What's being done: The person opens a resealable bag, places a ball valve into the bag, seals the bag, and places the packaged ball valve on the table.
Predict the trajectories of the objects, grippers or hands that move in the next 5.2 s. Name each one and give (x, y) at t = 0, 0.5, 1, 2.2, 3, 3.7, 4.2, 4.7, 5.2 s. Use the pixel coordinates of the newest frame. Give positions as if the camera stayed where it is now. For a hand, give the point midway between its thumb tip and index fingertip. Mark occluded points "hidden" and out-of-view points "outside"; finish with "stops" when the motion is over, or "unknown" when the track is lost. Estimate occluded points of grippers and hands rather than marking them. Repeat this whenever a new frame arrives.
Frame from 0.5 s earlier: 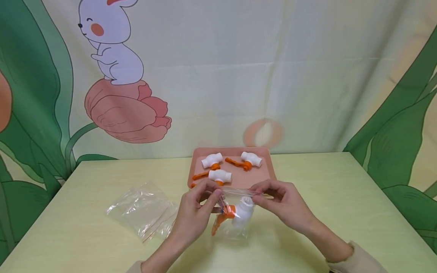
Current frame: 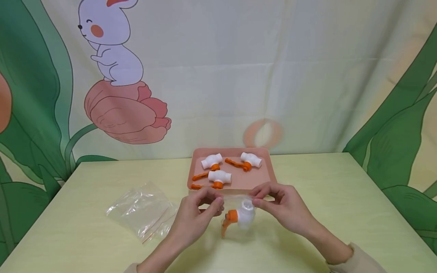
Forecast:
white ball valve with orange handle: (240, 216) (241, 218) (241, 218) (240, 218) (238, 221) (240, 223) stops
clear resealable bag: (238, 217) (239, 218) (239, 219) (238, 221) (237, 223) (238, 226) stops
left hand: (218, 192) (221, 195) (221, 196) (227, 197) (229, 199) (231, 201) (227, 201) stops
right hand: (246, 195) (244, 196) (243, 197) (238, 199) (237, 202) (234, 203) (236, 203) (233, 204) (239, 206)

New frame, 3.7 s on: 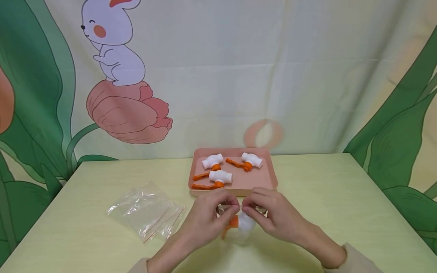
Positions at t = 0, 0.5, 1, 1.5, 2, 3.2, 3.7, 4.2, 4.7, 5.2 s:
white ball valve with orange handle: (241, 222) (240, 223) (239, 223) (241, 225) (240, 219) (240, 202) (243, 202) (251, 202) (264, 201) (283, 200)
clear resealable bag: (239, 226) (238, 225) (236, 226) (237, 227) (236, 223) (240, 205) (242, 205) (249, 203) (259, 201) (277, 199)
left hand: (232, 200) (228, 200) (228, 200) (228, 200) (227, 197) (224, 188) (225, 189) (230, 191) (228, 194) (224, 204)
right hand: (235, 202) (237, 203) (234, 204) (240, 206) (246, 198) (232, 196) (235, 194) (241, 195) (254, 193) (271, 192)

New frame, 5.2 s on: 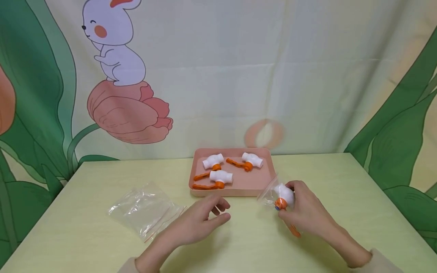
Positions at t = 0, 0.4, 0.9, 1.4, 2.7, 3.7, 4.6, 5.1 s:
white ball valve with orange handle: (283, 199) (297, 198) (306, 197) (311, 194) (316, 185) stops
clear resealable bag: (278, 199) (291, 197) (298, 196) (304, 194) (311, 185) (320, 188) stops
clear resealable bag: (153, 212) (153, 212) (153, 212) (153, 212) (157, 215) (159, 215) (173, 219) (186, 218)
left hand: (224, 203) (218, 208) (209, 209) (198, 207) (174, 213) (173, 211) (189, 210) (203, 210)
right hand: (271, 192) (284, 193) (290, 192) (295, 189) (299, 178) (283, 184) (270, 195) (260, 205)

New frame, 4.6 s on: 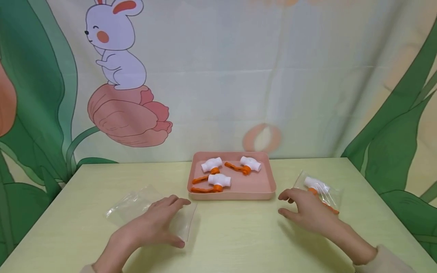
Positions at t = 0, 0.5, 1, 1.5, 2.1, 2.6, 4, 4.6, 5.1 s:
clear resealable bag: (171, 221) (184, 221) (195, 222) (207, 229) (216, 236) (220, 235) (224, 234) (224, 232) (222, 230)
left hand: (187, 213) (201, 213) (211, 214) (220, 220) (227, 226) (222, 225) (222, 224) (223, 221) (211, 221)
right hand: (267, 198) (258, 208) (249, 214) (239, 218) (236, 221) (237, 220) (231, 219) stops

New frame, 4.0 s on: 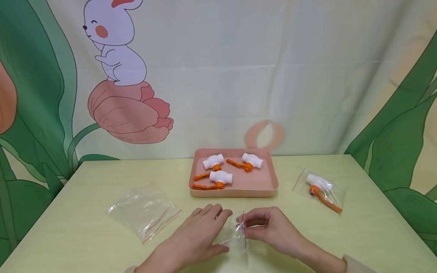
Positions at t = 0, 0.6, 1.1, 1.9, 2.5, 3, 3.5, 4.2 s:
clear resealable bag: (226, 232) (225, 230) (224, 228) (226, 225) (226, 223) (226, 225) (224, 222) (223, 222)
left hand: (224, 222) (224, 219) (213, 219) (213, 216) (213, 214) (218, 213) (215, 212) (212, 212)
right hand: (233, 217) (232, 217) (235, 216) (232, 214) (232, 212) (231, 212) (237, 207) (239, 184)

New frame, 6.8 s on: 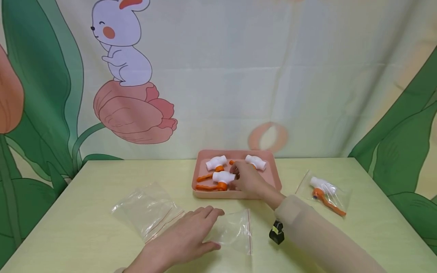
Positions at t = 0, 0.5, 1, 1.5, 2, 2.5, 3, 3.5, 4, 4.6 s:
clear resealable bag: (226, 231) (226, 231) (225, 229) (217, 217) (210, 211) (206, 207) (207, 205) (211, 205) stops
white ball valve with orange handle: (223, 180) (223, 176) (229, 176) (238, 171) (253, 176) (261, 179) (260, 185) (252, 191) (248, 195) (241, 195)
left hand: (217, 219) (216, 219) (215, 217) (210, 208) (204, 202) (200, 199) (201, 196) (205, 195) (208, 196) (216, 198)
right hand: (224, 174) (223, 169) (228, 168) (239, 164) (252, 169) (260, 172) (259, 177) (254, 181) (249, 183) (244, 186)

